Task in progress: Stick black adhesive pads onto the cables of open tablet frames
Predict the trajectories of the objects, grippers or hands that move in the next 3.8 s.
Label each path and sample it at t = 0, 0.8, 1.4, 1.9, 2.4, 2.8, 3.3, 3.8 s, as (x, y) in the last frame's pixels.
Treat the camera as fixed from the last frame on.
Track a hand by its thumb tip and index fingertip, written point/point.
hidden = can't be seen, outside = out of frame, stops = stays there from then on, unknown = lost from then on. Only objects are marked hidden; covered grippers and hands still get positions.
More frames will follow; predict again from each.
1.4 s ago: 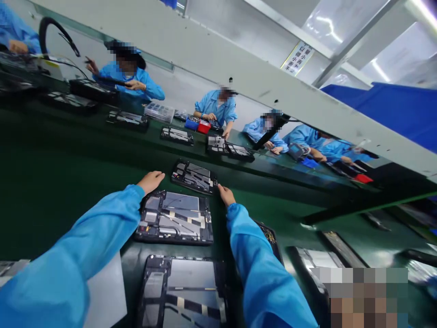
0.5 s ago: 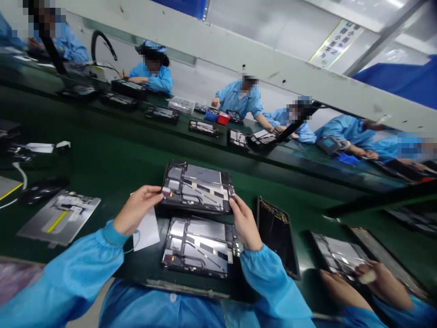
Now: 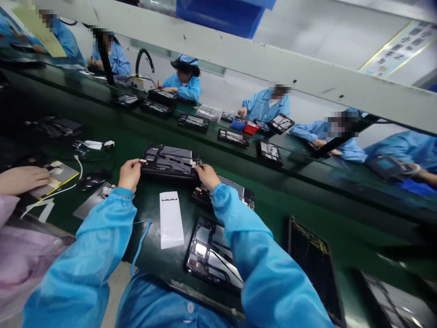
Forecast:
left hand: (143, 163)/(143, 161) (164, 210)/(164, 189) (174, 214)/(173, 211) (246, 290)/(247, 294) (245, 290)/(248, 292) (247, 292)/(249, 292) (251, 291)/(253, 291) (250, 290)/(254, 293)
right hand: (195, 167)/(196, 169) (166, 199)/(166, 200) (204, 203)/(201, 206) (262, 302)/(256, 294) (256, 300)/(251, 288) (256, 301)/(249, 287) (264, 303)/(261, 294) (263, 298)/(259, 291)

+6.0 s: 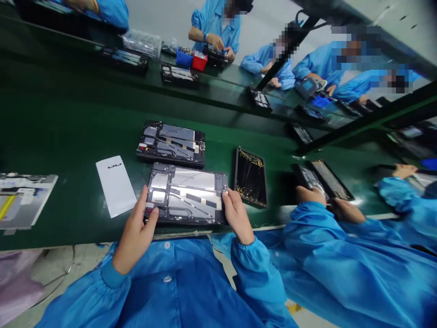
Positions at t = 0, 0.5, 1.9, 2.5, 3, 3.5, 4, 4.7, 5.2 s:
left hand: (157, 207)/(147, 186) (110, 184)/(109, 167) (166, 224)/(166, 218) (168, 221)/(167, 222) (167, 220)/(170, 220) (171, 218)/(172, 219) stops
right hand: (225, 191)/(219, 188) (146, 186)/(144, 183) (174, 223)/(172, 222) (178, 223)/(175, 222) (176, 222)/(174, 221) (181, 224)/(177, 220) stops

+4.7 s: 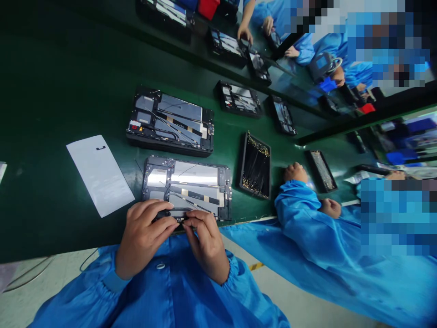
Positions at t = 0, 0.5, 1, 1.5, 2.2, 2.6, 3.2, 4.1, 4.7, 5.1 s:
left hand: (173, 222)/(176, 222) (173, 222)/(176, 223) (151, 225)/(151, 219) (104, 181)/(91, 155) (104, 175)/(97, 158) (133, 201)/(133, 184) (208, 220)/(209, 222) (210, 219)/(214, 221) stops
right hand: (188, 226)/(183, 223) (188, 225)/(182, 222) (182, 238)/(176, 225) (103, 160)/(107, 159) (91, 124)/(110, 123) (232, 220)/(227, 219) (217, 224)/(210, 219) (221, 223)/(217, 219) (221, 226)/(216, 218) (222, 227)/(215, 217)

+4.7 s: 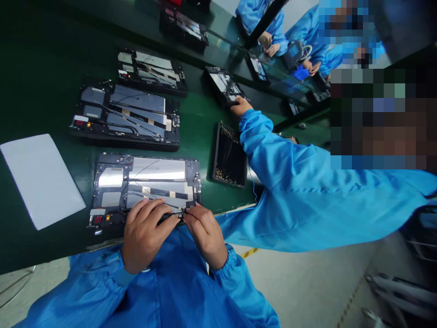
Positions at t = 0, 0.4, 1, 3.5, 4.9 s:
open tablet frame with cables: (151, 71) (151, 71) (151, 71) (65, 88) (153, 202)
left hand: (174, 218)/(178, 220) (174, 218)/(178, 220) (153, 225)/(152, 217) unknown
right hand: (188, 223)/(180, 216) (188, 225)/(178, 216) (181, 231)/(179, 216) (229, 113)/(201, 110) (199, 202)/(196, 186)

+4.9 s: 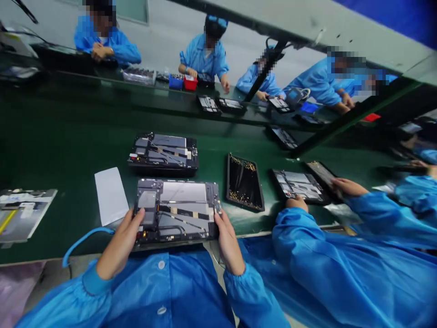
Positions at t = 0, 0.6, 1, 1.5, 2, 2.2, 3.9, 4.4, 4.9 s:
open tablet frame with cables: (177, 210) (163, 139) (178, 222) (171, 214) stops
white backing sheet: (111, 195) (111, 195) (111, 195) (111, 195) (94, 202) (111, 230) hidden hidden hidden
left hand: (144, 208)/(147, 204) (131, 130)/(135, 136) (129, 218)/(131, 206) (118, 224)/(119, 206) (34, 214)/(62, 206) (85, 235)/(108, 227) (115, 278)/(110, 272) (82, 300)/(73, 303) unknown
right hand: (215, 213)/(213, 203) (198, 138)/(193, 138) (217, 219)/(217, 210) (186, 211)/(188, 199) (135, 225)/(133, 203) (104, 230)/(112, 204) unknown

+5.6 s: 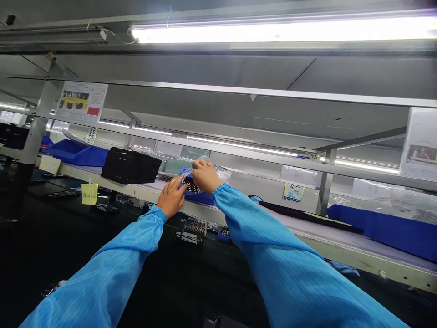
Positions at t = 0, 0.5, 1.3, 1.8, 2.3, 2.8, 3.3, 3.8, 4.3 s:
long sheet of black adhesive pads: hidden hidden hidden (187, 170) (204, 154) (243, 305) outside outside outside
left hand: (181, 194)/(188, 186) (190, 194)/(192, 183) (191, 189)/(194, 185) (195, 186)/(195, 182) (198, 184)/(196, 177) unknown
right hand: (194, 176)/(194, 179) (194, 177)/(194, 179) (195, 176)/(195, 177) (193, 167)/(192, 167) (219, 139)/(212, 139) (265, 177)/(263, 187) outside outside outside

